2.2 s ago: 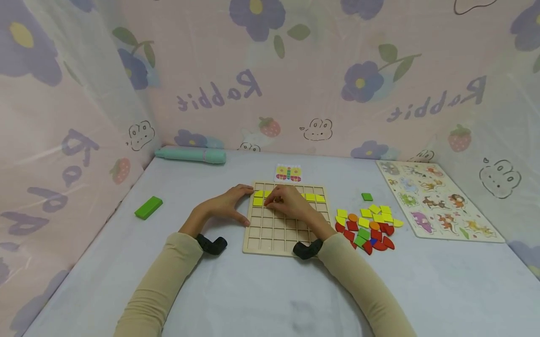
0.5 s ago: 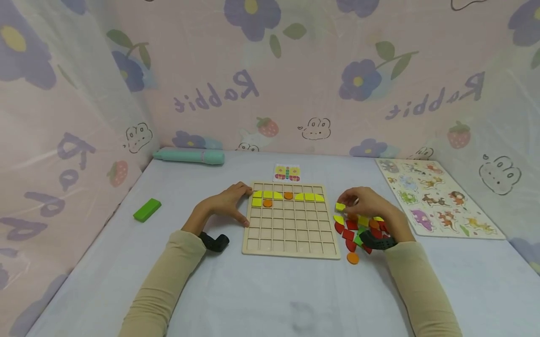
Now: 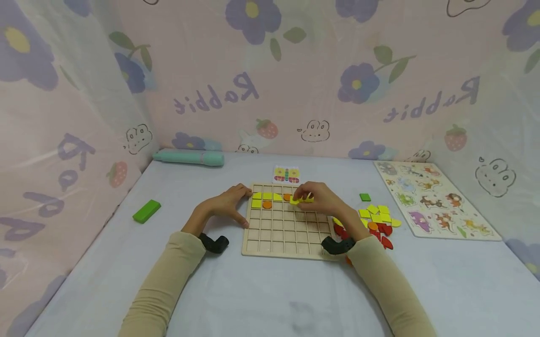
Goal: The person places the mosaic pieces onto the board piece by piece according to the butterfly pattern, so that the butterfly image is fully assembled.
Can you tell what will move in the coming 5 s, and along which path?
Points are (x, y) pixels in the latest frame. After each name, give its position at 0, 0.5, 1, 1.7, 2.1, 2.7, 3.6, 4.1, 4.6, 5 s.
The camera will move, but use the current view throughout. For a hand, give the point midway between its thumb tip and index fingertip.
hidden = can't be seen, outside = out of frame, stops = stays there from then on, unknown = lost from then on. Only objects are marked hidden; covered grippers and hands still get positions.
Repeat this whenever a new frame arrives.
yellow square mosaic piece: (295, 201) (278, 206) stops
green square mosaic piece: (364, 197) (364, 197) (364, 197) (364, 197) (364, 196) (364, 196) (325, 194) (288, 203) stops
right hand: (299, 203) (283, 208) (281, 208) (298, 202) (343, 196) (365, 196) (325, 196) (288, 207) (289, 209) (296, 207)

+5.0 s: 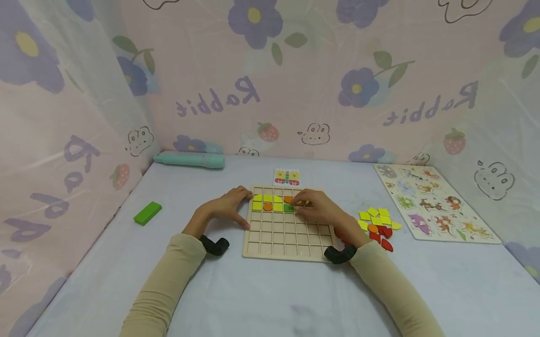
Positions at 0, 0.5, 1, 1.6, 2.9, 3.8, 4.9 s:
yellow square mosaic piece: (364, 216) (364, 216) (364, 216) (362, 214) (298, 209) stops
orange round mosaic piece: (352, 221) (352, 221) (352, 221) (352, 221) (352, 221) (352, 221) (330, 209)
right hand: (297, 209) (342, 209) (364, 213) (364, 216) (301, 212) (351, 215) (330, 210)

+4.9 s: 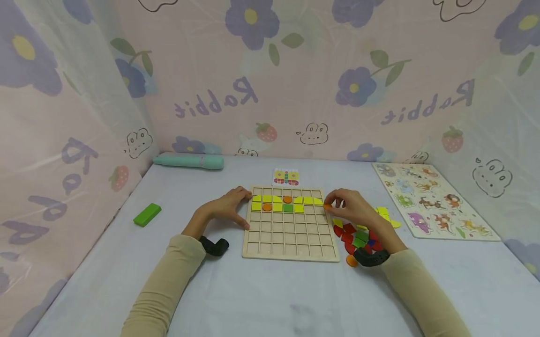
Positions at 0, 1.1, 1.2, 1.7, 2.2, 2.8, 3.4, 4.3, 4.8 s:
orange round mosaic piece: (328, 208) (309, 209) stops
right hand: (329, 209) (310, 212) (310, 212) (310, 212) (310, 212) (309, 212) (342, 210) (373, 212) (366, 209)

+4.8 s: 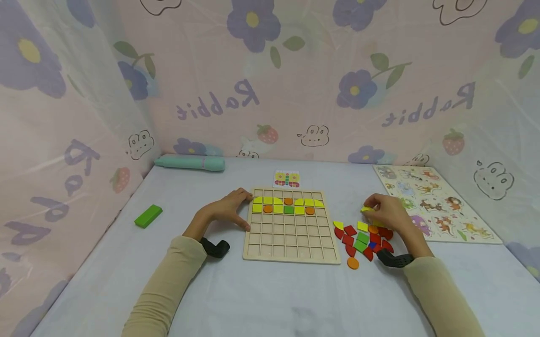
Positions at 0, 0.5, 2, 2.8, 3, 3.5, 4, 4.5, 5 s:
yellow square mosaic piece: (367, 209) (324, 211) stops
yellow quarter-circle mosaic piece: (338, 225) (338, 225) (338, 224) (328, 214) (305, 215) (264, 217) (258, 217) stops
right hand: (366, 211) (327, 212) (341, 226) (328, 217) (306, 217) (264, 220) stops

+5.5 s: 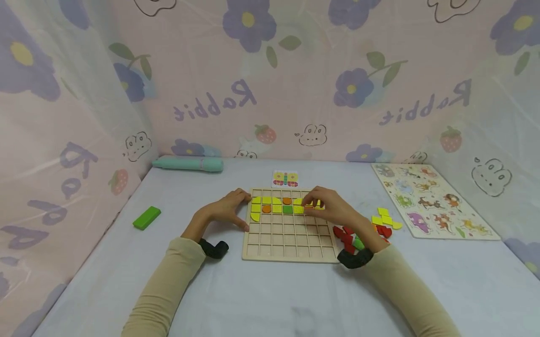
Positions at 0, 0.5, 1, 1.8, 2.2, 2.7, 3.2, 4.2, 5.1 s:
yellow square mosaic piece: (361, 226) (361, 226) (359, 221) (297, 211) (270, 217) stops
right hand: (306, 211) (355, 220) (361, 222) (299, 214) (272, 220) (267, 221) (287, 213) (380, 207) (378, 210)

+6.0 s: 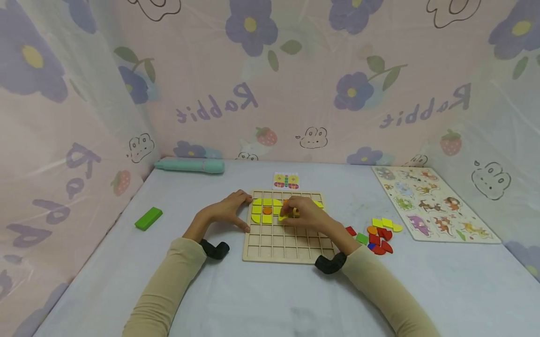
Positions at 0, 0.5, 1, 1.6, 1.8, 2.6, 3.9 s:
green square mosaic piece: (363, 239) (363, 239) (363, 239) (363, 239) (363, 239) (354, 222) (289, 221)
right hand: (285, 221) (278, 223) (299, 219) (357, 231) (364, 236) (356, 225) (292, 224)

